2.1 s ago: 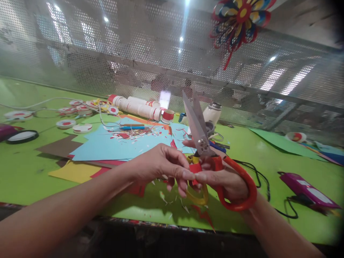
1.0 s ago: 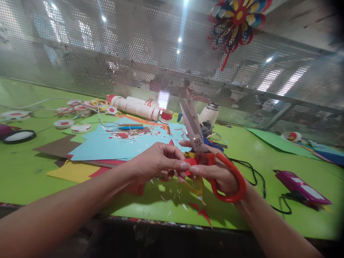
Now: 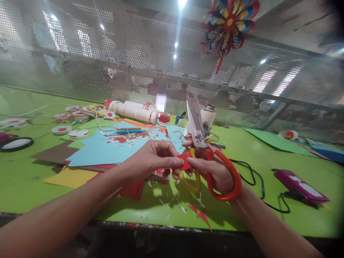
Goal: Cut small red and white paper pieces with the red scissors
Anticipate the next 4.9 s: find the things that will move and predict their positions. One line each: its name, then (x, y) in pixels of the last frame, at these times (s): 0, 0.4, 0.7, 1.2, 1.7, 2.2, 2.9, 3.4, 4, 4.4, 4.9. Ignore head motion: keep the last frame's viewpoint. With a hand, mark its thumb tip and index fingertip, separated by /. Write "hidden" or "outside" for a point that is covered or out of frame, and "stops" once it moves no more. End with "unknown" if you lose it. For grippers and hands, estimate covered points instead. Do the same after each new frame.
small red paper square: (185, 161) (185, 162) (184, 161) (184, 161) (183, 156) (179, 146) (181, 146) (181, 145) (184, 146) stops
left hand: (185, 161)/(177, 165) (185, 163)/(178, 168) (184, 162)/(177, 166) (185, 163)/(176, 166) (181, 157)/(174, 161) (178, 148)/(172, 153) (181, 149)/(175, 154) (180, 147)/(175, 152) (185, 150)/(180, 156) (187, 152)/(184, 157) (187, 151)/(184, 159)
right hand: (189, 158)/(184, 144) (189, 160)/(184, 147) (190, 159)/(184, 142) (189, 159)/(184, 144) (189, 153)/(185, 145) (184, 156)/(190, 134) (188, 152)/(198, 131) (191, 149)/(200, 129) (186, 150)/(195, 131) stops

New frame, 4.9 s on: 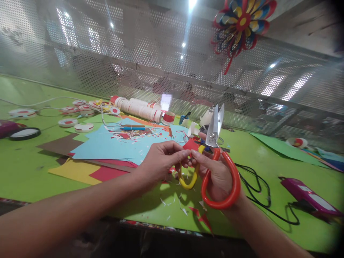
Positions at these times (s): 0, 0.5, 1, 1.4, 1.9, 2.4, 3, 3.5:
red scissors with one yellow handle: (212, 149) (214, 150) (198, 154) (192, 157) (191, 160) stops
small red paper square: (191, 146) (184, 139) (164, 118) (159, 112) (158, 112) (162, 118) stops
left hand: (193, 152)/(189, 159) (185, 143)/(178, 150) (166, 122)/(162, 128) (158, 116)/(154, 123) (157, 117)/(152, 121) (160, 121)/(155, 124) stops
right hand: (195, 150)/(202, 132) (197, 149)/(203, 134) (189, 150)/(184, 154) (185, 158)/(180, 158) (182, 162)/(179, 161) (183, 166)/(178, 165) (182, 165)/(177, 164) (181, 164)/(176, 162)

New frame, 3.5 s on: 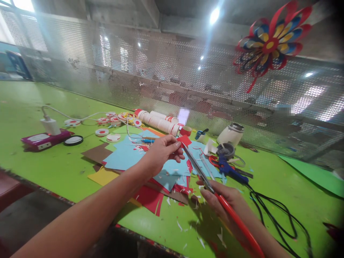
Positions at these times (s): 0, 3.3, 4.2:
right hand: (201, 190)/(195, 185) (211, 192)/(205, 209) (209, 189)/(211, 216)

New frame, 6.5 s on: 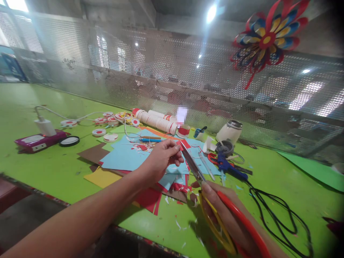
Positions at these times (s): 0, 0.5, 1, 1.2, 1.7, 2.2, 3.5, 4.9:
red scissors with one yellow handle: (205, 185) (204, 184) (203, 183) (203, 183) (203, 183) (203, 184) (221, 180) (215, 175)
small red paper square: (184, 145) (184, 144) (184, 144) (184, 144) (185, 145) (184, 146) (199, 172) hidden
left hand: (181, 148)/(179, 150) (181, 147)/(179, 150) (181, 146)/(179, 150) (182, 147)/(179, 150) (182, 148)/(179, 151) (186, 150)/(180, 153) (206, 176)/(200, 181) (190, 154)/(188, 154)
right hand: (200, 184)/(206, 206) (200, 184)/(203, 205) (198, 184)/(202, 205) (197, 184)/(203, 205) (197, 185)/(204, 206) (198, 185)/(203, 204) (206, 181)/(206, 168) (203, 179)/(200, 174)

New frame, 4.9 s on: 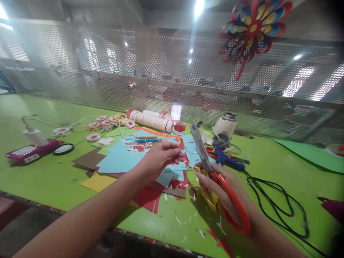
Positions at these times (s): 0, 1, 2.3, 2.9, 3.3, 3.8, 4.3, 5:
red scissors with one yellow handle: (210, 168) (219, 173) (209, 171) (196, 169) (200, 179) stops
tiny red paper cutout: (180, 146) (199, 177) (167, 136) (164, 137) (165, 141) (161, 136) (164, 142) (165, 143)
left hand: (184, 151)/(183, 151) (204, 181)/(199, 172) (172, 141)/(169, 141) (163, 137)/(161, 136) (164, 138)/(163, 137) (163, 136)/(163, 136) (167, 140)/(166, 142) (167, 141)/(167, 143)
right hand: (198, 174)/(196, 169) (203, 175)/(203, 160) (195, 171)/(199, 161) (196, 173)/(196, 166) (181, 162)/(180, 157) (176, 164)/(169, 160) (178, 153)/(176, 153) (173, 163)/(170, 161)

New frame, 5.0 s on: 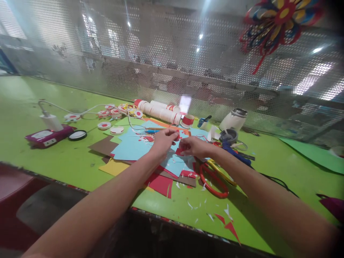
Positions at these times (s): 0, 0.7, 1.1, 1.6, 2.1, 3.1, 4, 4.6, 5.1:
small red paper square: (180, 152) (201, 146) (202, 147) (201, 148) (201, 149) hidden (201, 148) (201, 149) (200, 151)
left hand: (180, 133)/(179, 135) (200, 144)/(196, 146) (199, 144)/(197, 147) (200, 144)/(196, 147) (202, 146)/(198, 148) (193, 148)/(196, 151) (202, 148)/(200, 149) (199, 150)/(204, 149) (200, 152)/(200, 154)
right hand: (183, 154)/(181, 152) (204, 146)/(199, 146) (206, 147)/(201, 146) (205, 148)/(199, 148) (205, 148)/(201, 148) (196, 147)/(195, 146) (201, 149)/(197, 145) (200, 148)/(197, 144) (199, 152)/(193, 149)

